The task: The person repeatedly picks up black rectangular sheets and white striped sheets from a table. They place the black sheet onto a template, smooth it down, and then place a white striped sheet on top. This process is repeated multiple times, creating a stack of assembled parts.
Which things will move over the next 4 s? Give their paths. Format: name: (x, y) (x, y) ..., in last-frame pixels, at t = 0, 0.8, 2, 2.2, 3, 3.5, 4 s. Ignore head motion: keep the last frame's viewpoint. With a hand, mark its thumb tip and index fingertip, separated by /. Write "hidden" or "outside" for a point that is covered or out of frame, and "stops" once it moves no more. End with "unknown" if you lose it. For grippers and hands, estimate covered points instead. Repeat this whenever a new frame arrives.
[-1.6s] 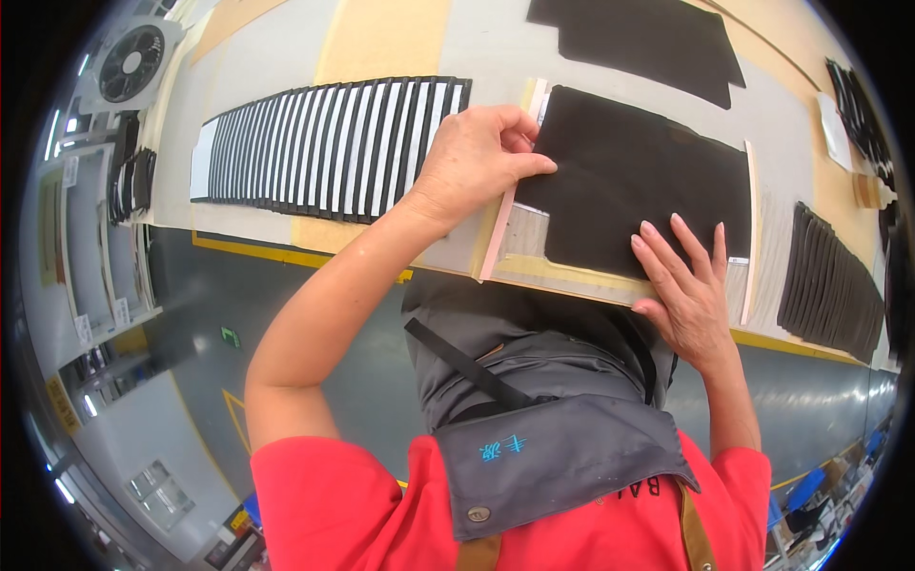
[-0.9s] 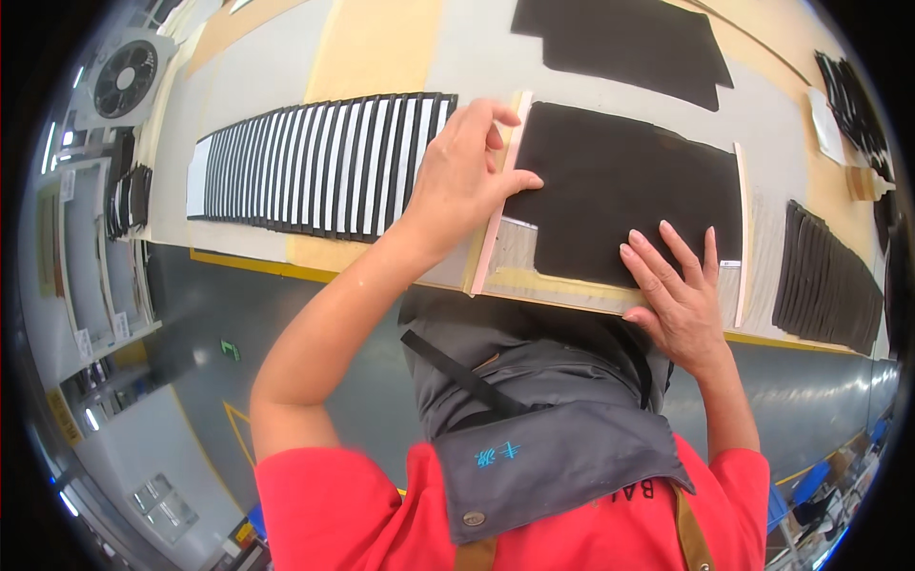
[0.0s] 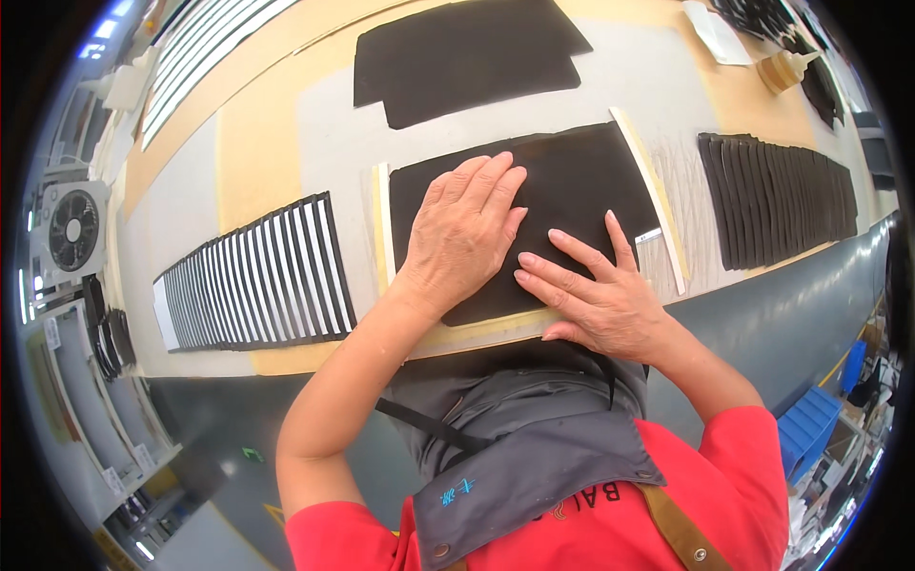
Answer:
left hand: (510, 211)/(520, 170) (521, 234)/(514, 187) (500, 307)/(529, 288) (504, 310)/(532, 289) (500, 314)/(531, 293) (499, 323)/(537, 292) (512, 336)/(541, 300)
right hand: (545, 339)/(524, 279) (555, 328)/(533, 265) (587, 308)/(570, 287) (586, 309)/(564, 286) (611, 285)/(612, 235) (578, 297)/(571, 240) (525, 227)/(506, 171)

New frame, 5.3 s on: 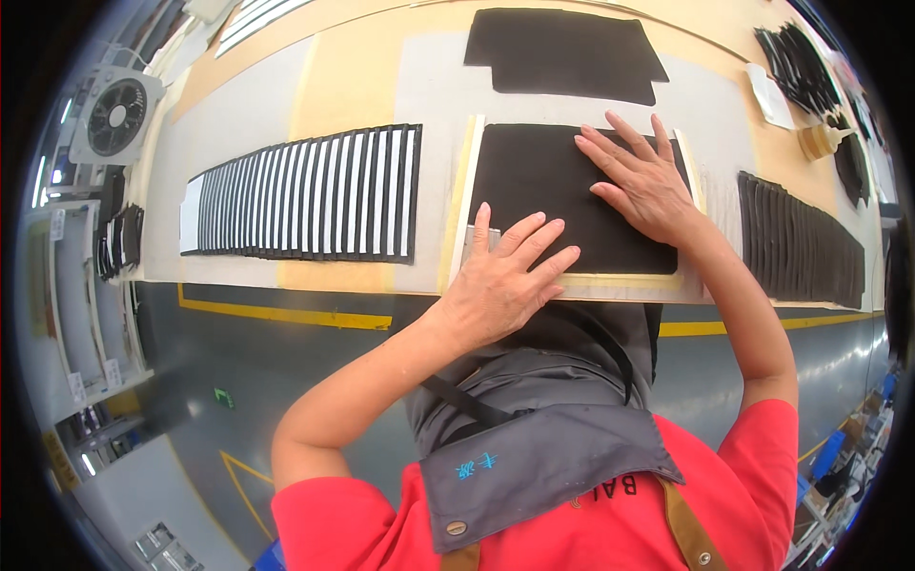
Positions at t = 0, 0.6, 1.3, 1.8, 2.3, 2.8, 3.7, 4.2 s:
wide black notched panel: (583, 197) (584, 199) (584, 204) (578, 208) (581, 202) (582, 201) (599, 195) (570, 47)
left hand: (551, 291)/(574, 253) (535, 245)/(538, 184) (570, 317)/(595, 260) (570, 328)/(596, 267) (563, 171)/(588, 138) (564, 173)/(588, 140) (497, 174)/(454, 122) (484, 26)/(471, 19)
right hand: (594, 187)/(581, 139) (596, 190)/(583, 141) (596, 281)/(576, 214) (580, 189)/(567, 132) (598, 228)/(583, 190) (638, 249)/(629, 210) (689, 183)/(690, 167) (640, 36)/(636, 39)

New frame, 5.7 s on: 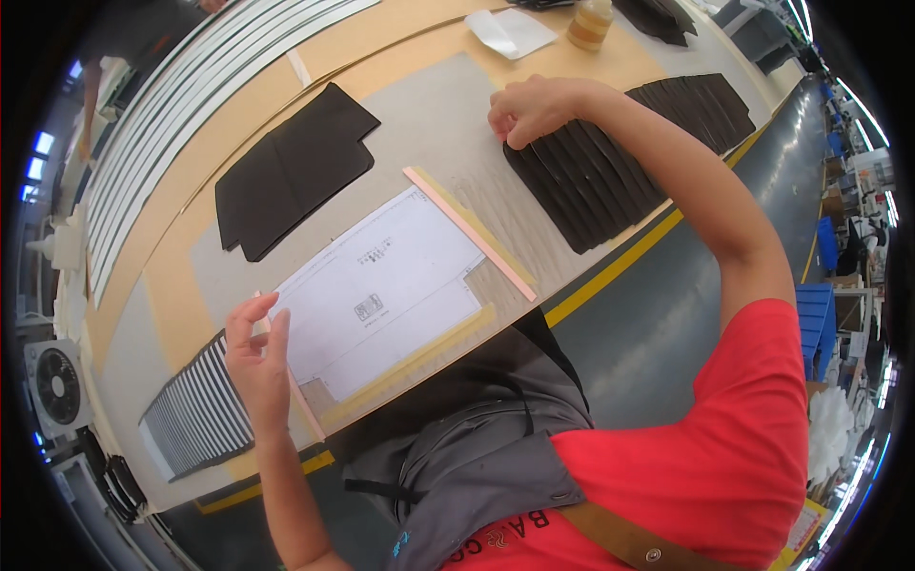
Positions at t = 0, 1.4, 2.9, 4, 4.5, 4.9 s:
black half-panel sheet: (555, 193) (398, 269) (407, 264) (404, 264) (413, 270) (412, 256)
left hand: (281, 316)/(274, 299) (368, 273)/(340, 243) (424, 277)/(436, 247) (422, 270)/(433, 236) (437, 240)/(433, 205) (223, 316)/(196, 297)
right hand: (518, 144)/(512, 138) (488, 288)/(459, 258) (525, 241)/(498, 217) (495, 280)/(475, 265) (507, 279)/(480, 259) (523, 248)/(484, 214)

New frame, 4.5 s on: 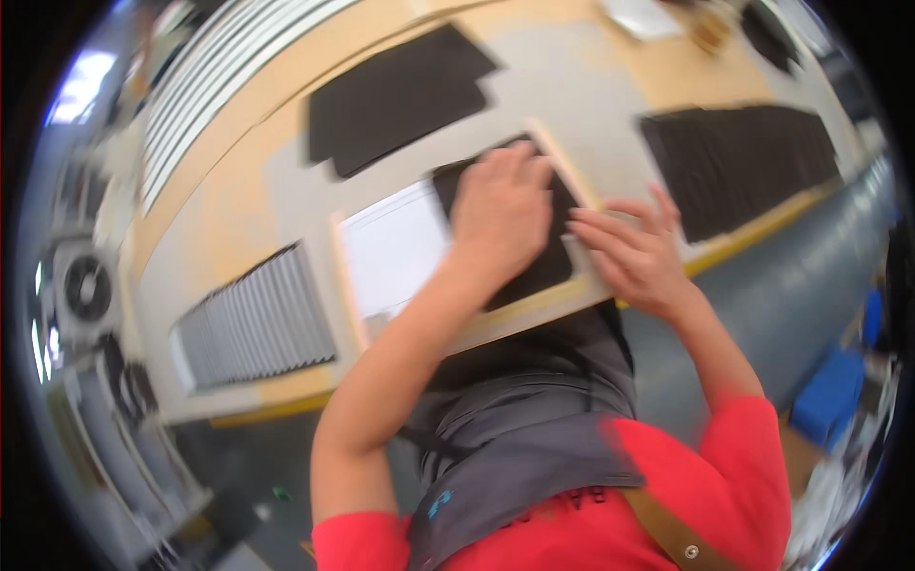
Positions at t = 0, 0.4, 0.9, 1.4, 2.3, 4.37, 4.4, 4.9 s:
black sheet with white backing: (182, 360) (182, 360) (184, 349) (181, 343) (149, 400) (398, 255) stops
left hand: (542, 197)/(545, 161) (291, 229)/(264, 205) (197, 360)/(190, 355) (198, 358)/(185, 345) (151, 387)/(93, 357) (376, 265)/(376, 252) (377, 265)/(378, 252) (384, 260)/(382, 248)
right hand: (602, 253)/(582, 226) (630, 227)/(602, 183) (548, 213)/(510, 182) (520, 210)/(493, 182) (185, 354)/(132, 339) (535, 294)/(526, 226) stops

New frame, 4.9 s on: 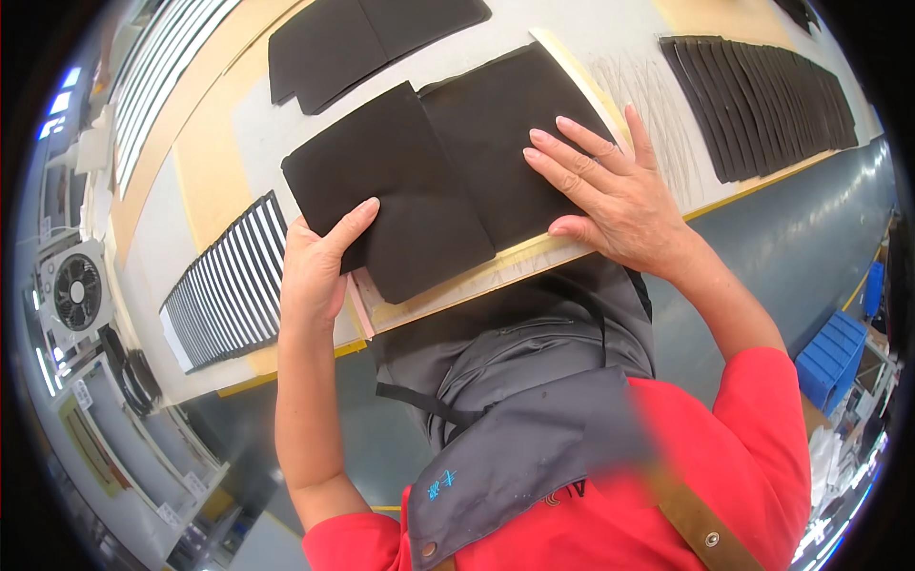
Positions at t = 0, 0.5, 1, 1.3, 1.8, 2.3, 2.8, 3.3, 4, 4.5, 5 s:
black sheet with white backing: (392, 190) (395, 187) (396, 188) (396, 188) (401, 187) (396, 190) (391, 188) (392, 188) (399, 194) (409, 194) (411, 194)
left hand: (370, 201)/(369, 188) (376, 198)/(375, 188) (379, 197)/(376, 186) (379, 197)/(375, 186) (384, 199)/(379, 188) (386, 198)/(380, 186) (383, 198)/(379, 186) (385, 197)/(378, 185) (369, 214)/(361, 192) (360, 212)/(344, 196) (361, 213)/(339, 190)
right hand: (550, 231)/(532, 155) (550, 230)/(533, 154) (550, 229)/(534, 155) (550, 231)/(535, 153) (552, 229)/(536, 152) (512, 314)/(475, 232) (510, 309)/(475, 232) unknown

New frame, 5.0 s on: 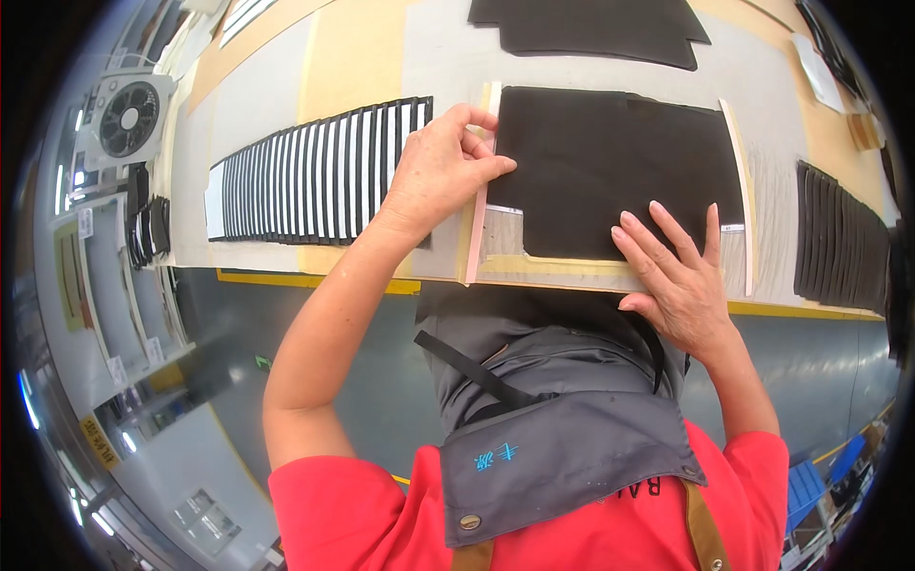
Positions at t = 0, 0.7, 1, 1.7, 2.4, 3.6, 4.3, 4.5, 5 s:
left hand: (504, 163)/(489, 132) (504, 169)/(477, 119) (517, 167)/(513, 120) (613, 157)/(630, 125) (622, 166)/(630, 122) (582, 175)/(580, 114) (600, 154)/(599, 100) (634, 235)/(645, 166) (643, 238)/(652, 163)

